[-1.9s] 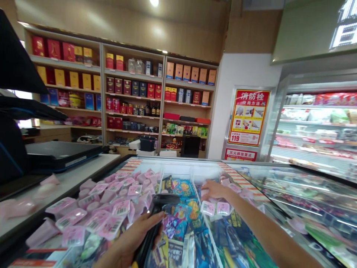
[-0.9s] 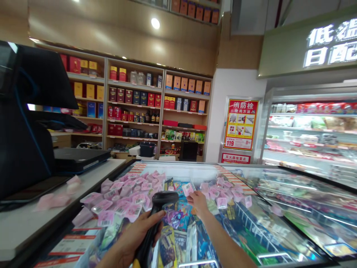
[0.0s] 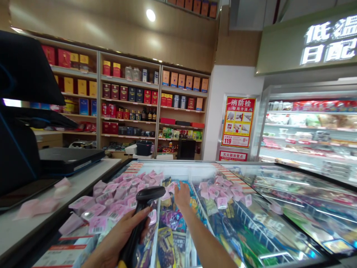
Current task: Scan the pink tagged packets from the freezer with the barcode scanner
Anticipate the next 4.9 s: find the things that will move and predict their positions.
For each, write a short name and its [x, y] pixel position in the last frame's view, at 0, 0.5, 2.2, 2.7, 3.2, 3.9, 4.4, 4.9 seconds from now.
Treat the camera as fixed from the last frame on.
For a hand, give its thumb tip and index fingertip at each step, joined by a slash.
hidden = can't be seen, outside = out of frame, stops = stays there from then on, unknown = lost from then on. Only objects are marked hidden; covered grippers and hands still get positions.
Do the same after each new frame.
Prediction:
black and yellow barcode scanner: [144, 204] [148, 202] [146, 206] [158, 207] [164, 205] [154, 205] [154, 205] [168, 206]
pink tagged packet: hidden hidden hidden hidden [191, 187] [179, 191] [176, 189] hidden
left hand: [152, 207]/[151, 215] [156, 206]/[155, 216] [155, 208]/[153, 217] [165, 208]/[161, 224] [170, 208]/[168, 224] [161, 207]/[159, 218] [162, 208]/[159, 220] [174, 209]/[171, 221]

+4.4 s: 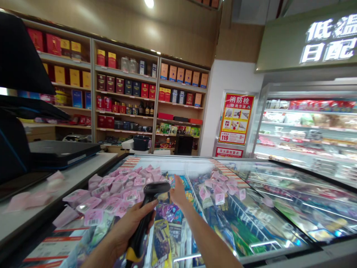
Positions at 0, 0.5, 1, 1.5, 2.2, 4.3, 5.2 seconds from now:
black and yellow barcode scanner: [151, 198] [164, 199] [163, 200] [154, 197] [166, 200] [150, 201] [164, 199]
pink tagged packet: hidden [202, 192] [187, 186] [179, 184] hidden hidden hidden
left hand: [158, 201]/[155, 212] [170, 202]/[167, 213] [169, 203]/[168, 212] [161, 200]/[159, 212] [173, 203]/[169, 214] [158, 205]/[156, 216] [170, 204]/[167, 216]
right hand: [174, 189]/[174, 175] [201, 197]/[201, 182] [186, 192]/[184, 186] [178, 188]/[178, 181] [198, 191]/[198, 177] [177, 177]/[174, 173] [208, 182]/[205, 182]

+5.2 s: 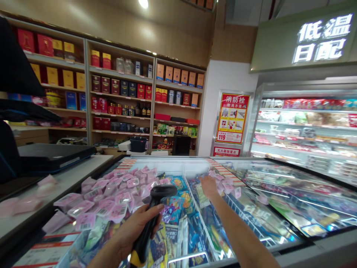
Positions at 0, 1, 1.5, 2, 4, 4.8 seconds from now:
black and yellow barcode scanner: [157, 200] [165, 198] [148, 193] [163, 193] [150, 193] [168, 195]
pink tagged packet: hidden [187, 183] [170, 183] hidden hidden hidden
left hand: [163, 205]/[160, 217] [171, 198]/[168, 208] [156, 192]/[155, 202] [170, 193]/[168, 203] [157, 195]/[157, 203] [175, 196]/[172, 209]
right hand: [204, 182]/[201, 182] [191, 182]/[187, 184] [174, 183]/[173, 184] [189, 183]/[187, 180] [178, 178]/[174, 178] [198, 190]/[201, 180]

